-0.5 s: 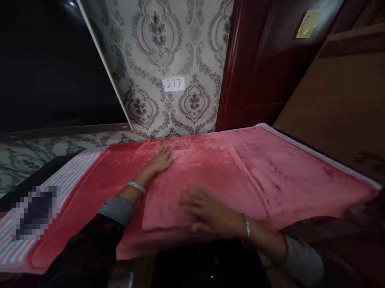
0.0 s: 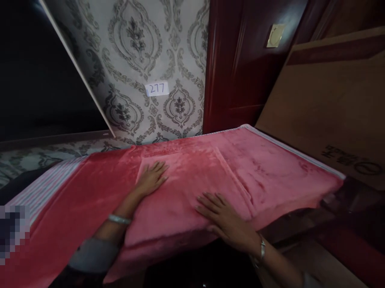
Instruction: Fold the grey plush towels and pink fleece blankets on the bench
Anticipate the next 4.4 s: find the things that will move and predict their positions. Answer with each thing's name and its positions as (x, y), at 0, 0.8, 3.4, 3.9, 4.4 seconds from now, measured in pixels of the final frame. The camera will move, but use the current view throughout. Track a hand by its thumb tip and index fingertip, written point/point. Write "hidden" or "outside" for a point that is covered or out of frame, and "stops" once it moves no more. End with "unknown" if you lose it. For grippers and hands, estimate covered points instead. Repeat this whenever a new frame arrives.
left hand: (166, 176)/(168, 166) (145, 181)/(137, 173) unknown
right hand: (205, 228)/(194, 207) (227, 176)/(222, 173) unknown

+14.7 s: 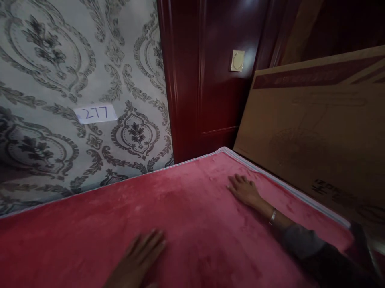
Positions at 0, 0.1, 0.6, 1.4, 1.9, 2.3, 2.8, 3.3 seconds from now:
left hand: (152, 286)/(162, 249) (186, 263)/(194, 229) (191, 181)/(189, 172) (203, 185)/(202, 180) (191, 177)/(192, 176) (184, 174)/(180, 169) (187, 176)/(185, 169) (183, 173)/(176, 167)
right hand: (228, 185)/(229, 176) (226, 187)/(228, 178) (212, 162)/(213, 158) (205, 177)/(203, 177) (201, 167)/(197, 163) (190, 172)/(186, 168) (220, 163)/(221, 159) (216, 169)/(215, 163)

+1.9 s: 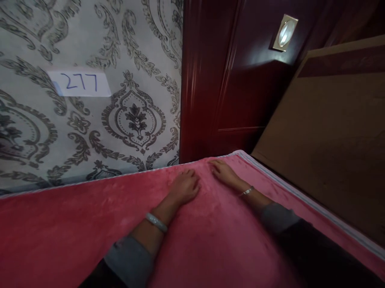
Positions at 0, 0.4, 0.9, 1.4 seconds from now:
left hand: (199, 183)/(199, 181) (189, 177)/(185, 169) (193, 180)/(191, 170) (188, 176)/(181, 166)
right hand: (212, 170)/(206, 165) (197, 175)/(192, 168) (235, 169)/(235, 163) (230, 176)/(229, 168)

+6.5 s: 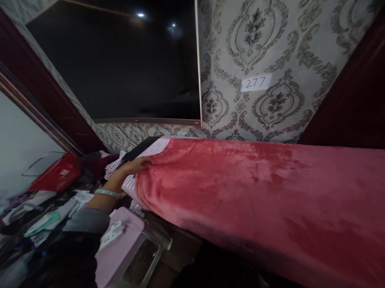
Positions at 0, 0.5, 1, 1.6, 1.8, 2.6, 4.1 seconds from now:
large pink fleece blanket: (271, 196) (270, 195) (270, 204) (275, 203) (278, 201) (252, 199) (279, 153)
left hand: (149, 169)/(153, 167) (148, 162)/(148, 161) (144, 147)/(142, 144) (143, 135)/(142, 132) (146, 134)/(144, 132) (148, 157)/(148, 159) (147, 80)/(144, 85)

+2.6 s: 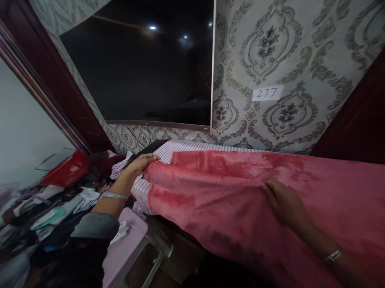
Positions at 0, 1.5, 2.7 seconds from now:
large pink fleece blanket: (265, 208) (294, 163) (260, 185)
left hand: (160, 159)/(159, 160) (167, 86)/(165, 91) (181, 159)/(180, 159)

